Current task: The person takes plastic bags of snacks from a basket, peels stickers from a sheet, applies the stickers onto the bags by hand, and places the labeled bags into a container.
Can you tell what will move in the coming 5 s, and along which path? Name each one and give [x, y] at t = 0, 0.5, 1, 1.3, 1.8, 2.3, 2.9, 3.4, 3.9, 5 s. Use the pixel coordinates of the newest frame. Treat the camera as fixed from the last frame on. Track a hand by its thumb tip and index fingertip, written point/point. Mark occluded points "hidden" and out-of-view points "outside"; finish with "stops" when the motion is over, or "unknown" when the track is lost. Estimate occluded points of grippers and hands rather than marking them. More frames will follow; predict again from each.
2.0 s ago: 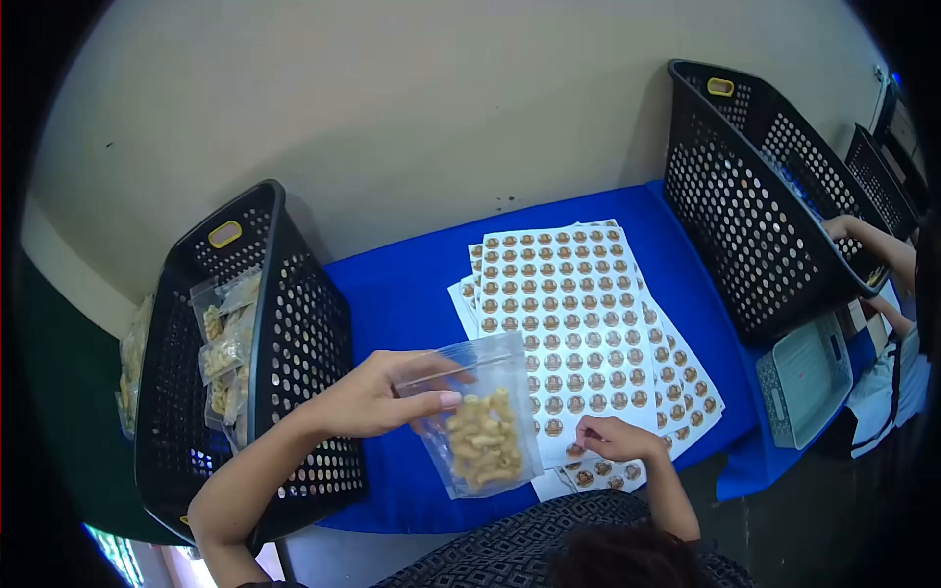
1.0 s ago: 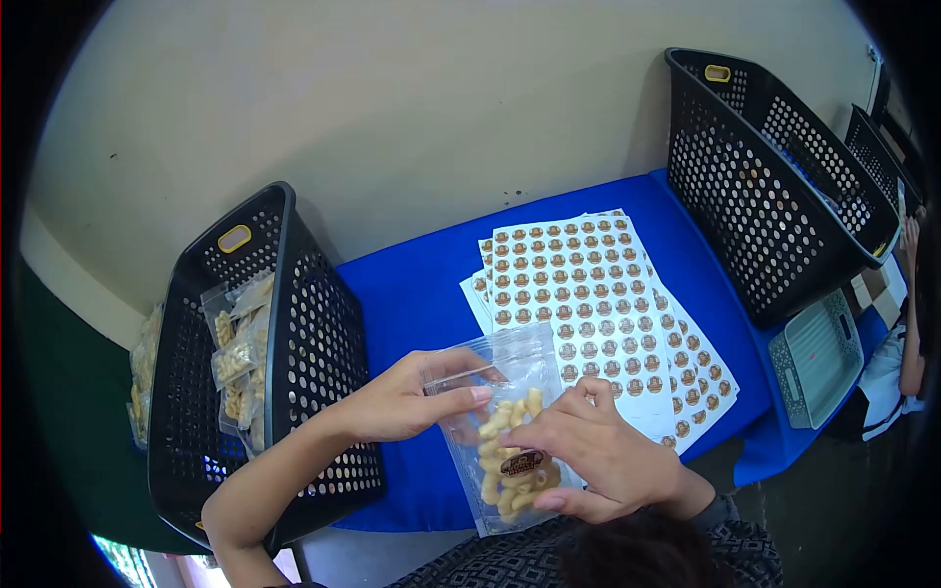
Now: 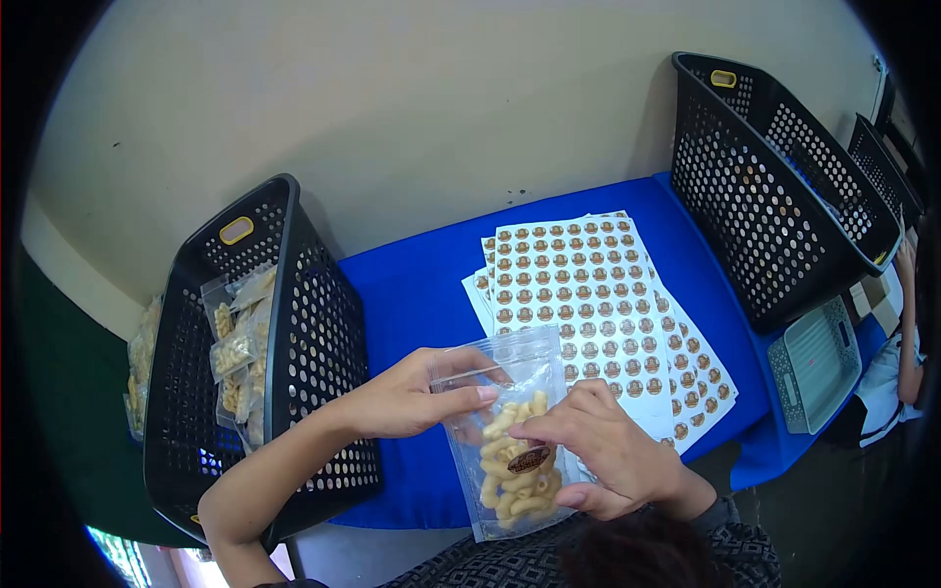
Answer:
clear zip bag of snacks: [507, 435] [506, 428] [499, 397] [498, 392] [506, 403] [545, 435] [564, 439] [528, 482] [457, 521] [445, 389]
round brown logo sticker: [529, 460] [520, 454] [521, 411] [520, 404] [519, 416] [552, 456] [567, 455] [534, 493] [456, 532] hidden
left hand: [498, 394]/[507, 386] [493, 386]/[499, 380] [474, 350]/[476, 343] [474, 347]/[476, 341] [485, 365]/[491, 356] [532, 399]/[541, 386] [558, 486]/[556, 447] [533, 496]/[530, 458] [472, 481]/[473, 467] [430, 393]/[450, 371]
right hand: [548, 504]/[519, 433] [539, 512]/[526, 438] [527, 500]/[526, 421] [518, 493]/[517, 418] [517, 480]/[515, 404] [549, 461]/[531, 432] [584, 466]/[569, 427] [536, 498]/[543, 455] [502, 499]/[502, 465] [438, 449]/[478, 377]

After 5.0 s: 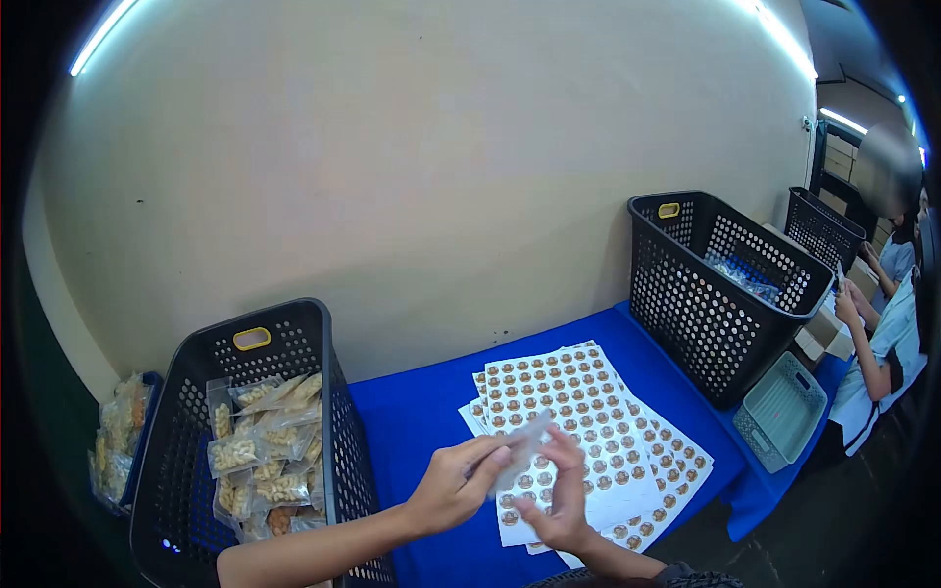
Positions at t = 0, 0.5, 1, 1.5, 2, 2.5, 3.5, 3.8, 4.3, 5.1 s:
clear zip bag of snacks: [518, 454] [550, 497] [631, 442] [533, 488] [549, 526] [543, 504] [751, 280] hidden hidden hidden
round brown logo sticker: hidden hidden hidden hidden [555, 540] [545, 515] hidden hidden hidden hidden
left hand: [512, 455]/[516, 445] [565, 479]/[547, 480] [639, 428]/[636, 419] [571, 525]/[520, 467] [537, 510]/[537, 503] [530, 527]/[521, 518] [480, 546]/[474, 530] outside [237, 396]/[249, 407] [275, 215]/[253, 226]
right hand: [510, 502]/[536, 446] [591, 467]/[570, 479] [677, 432]/[656, 436] [569, 516]/[529, 482] [559, 494]/[542, 494] [556, 493]/[543, 496] [759, 287]/[749, 280] [756, 299]/[759, 285] [738, 300]/[763, 286] [711, 321]/[715, 298]

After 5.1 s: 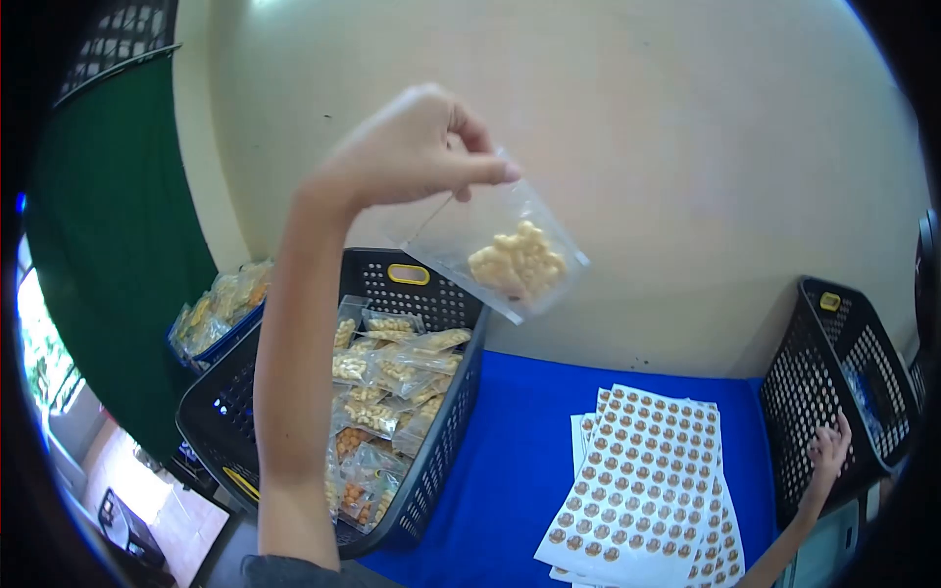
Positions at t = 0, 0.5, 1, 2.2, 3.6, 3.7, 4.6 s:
clear zip bag of snacks: [497, 243] [609, 569] [551, 532] [523, 536] [553, 552] stops
round brown logo sticker: hidden hidden hidden [612, 553] [552, 565] stops
left hand: [514, 176]/[481, 178] outside/[641, 554] [551, 563]/[537, 527] [522, 564]/[514, 535] [553, 573]/[545, 552] [547, 567]/[541, 552] [549, 565]/[544, 556]
right hand: [825, 434]/[838, 413] outside/[632, 580] [564, 587]/[564, 576] [614, 554]/[616, 549] [591, 538]/[613, 518] [581, 554]/[612, 517] [560, 577]/[562, 558]

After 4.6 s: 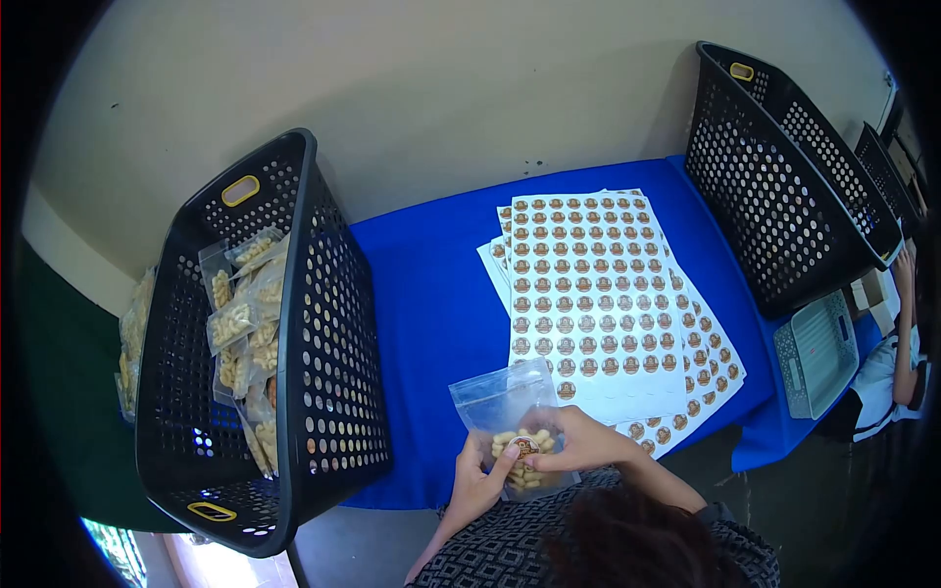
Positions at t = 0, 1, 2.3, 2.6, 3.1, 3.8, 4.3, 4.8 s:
clear zip bag of snacks: [515, 429] [496, 428] [493, 432] [495, 434] [495, 441] [495, 445] [495, 454] [504, 466]
round brown logo sticker: [520, 447] [505, 444] [500, 450] [503, 452] [504, 454] [501, 463] [504, 471] [514, 482]
left hand: [512, 448]/[504, 436] [500, 450]/[497, 439] [512, 460]/[475, 422] [491, 456]/[472, 429] [510, 450]/[473, 427] [490, 443]/[484, 445] [470, 426]/[476, 423] [480, 440]/[485, 442]
right hand: [529, 462]/[524, 434] [521, 441]/[511, 426] [521, 471]/[512, 426] [523, 472]/[510, 429] [518, 479]/[512, 435] [521, 484]/[510, 440] [498, 452]/[498, 434] [499, 436]/[500, 435]

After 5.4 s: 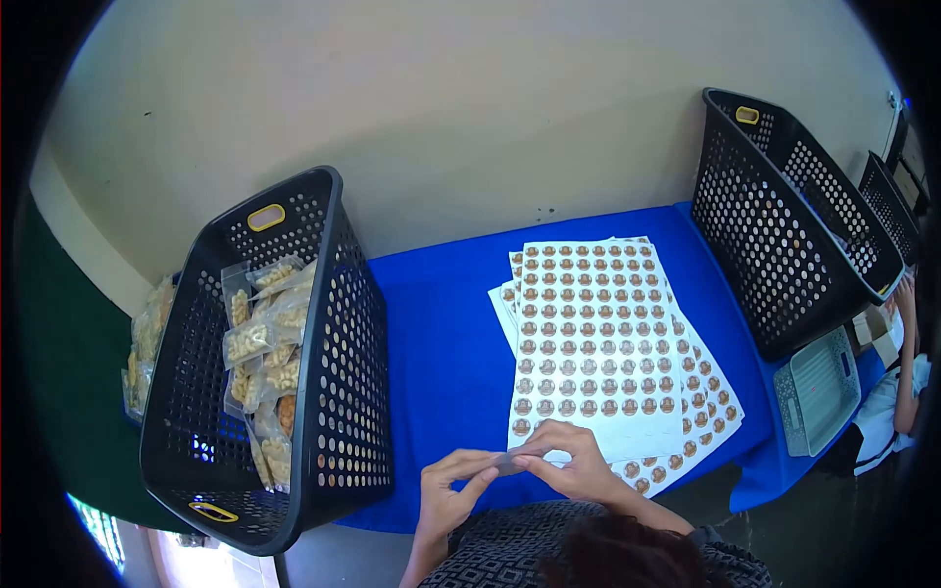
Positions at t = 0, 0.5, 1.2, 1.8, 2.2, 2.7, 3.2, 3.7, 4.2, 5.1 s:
clear zip bag of snacks: [507, 465] [512, 423] [517, 490] [512, 466] [515, 448] [518, 445] [829, 391] [808, 393] stops
left hand: [491, 469]/[495, 459] [494, 454]/[442, 423] [499, 472]/[500, 469] [491, 464]/[492, 462] [471, 451]/[449, 431] [531, 479]/[501, 443] [477, 459]/[474, 438] outside/[403, 546] [214, 383]/[206, 368] [164, 211]/[154, 186]
right hand: [522, 462]/[513, 451] [539, 435]/[534, 429] [517, 473]/[510, 470] [526, 450]/[532, 444] [539, 430]/[535, 432] [522, 471]/[518, 444] [833, 392]/[832, 390] [725, 383]/[730, 376] [531, 460]/[535, 433] [534, 452]/[537, 427]

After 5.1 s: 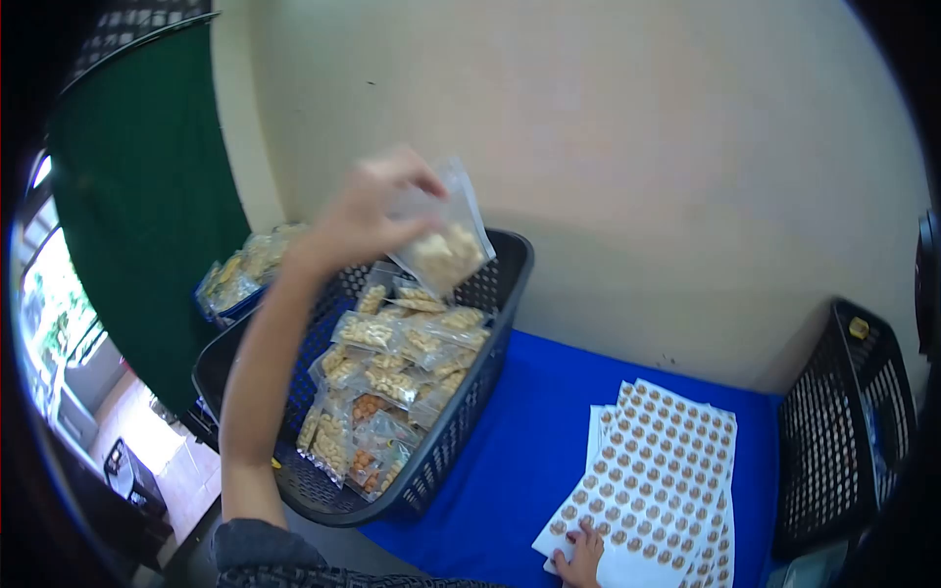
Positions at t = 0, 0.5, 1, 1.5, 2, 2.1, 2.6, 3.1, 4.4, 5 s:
clear zip bag of snacks: [440, 235] [557, 364] [566, 502] [534, 565] [542, 550] [548, 551] [550, 550] [545, 547] [551, 547] [559, 546]
round brown logo sticker: [599, 542] [599, 542] [599, 542] [595, 543] [576, 557] [565, 558] [556, 560] [550, 557] [554, 557] [561, 557]
left hand: [431, 221]/[432, 193] [544, 316]/[537, 279] [541, 498]/[534, 457] [526, 540]/[545, 547] [525, 531]/[544, 544] [531, 533]/[548, 542] [551, 566]/[552, 545] [546, 554]/[548, 544] [545, 553]/[542, 551] [550, 562]/[551, 550]
right hand: [558, 551]/[574, 533] [587, 551]/[599, 537] [598, 545]/[603, 541] [602, 542]/[606, 538] [579, 557]/[585, 548] [564, 561]/[568, 550] [560, 558]/[568, 545] [570, 554]/[585, 535] [553, 563]/[558, 559] [559, 558]/[562, 551]

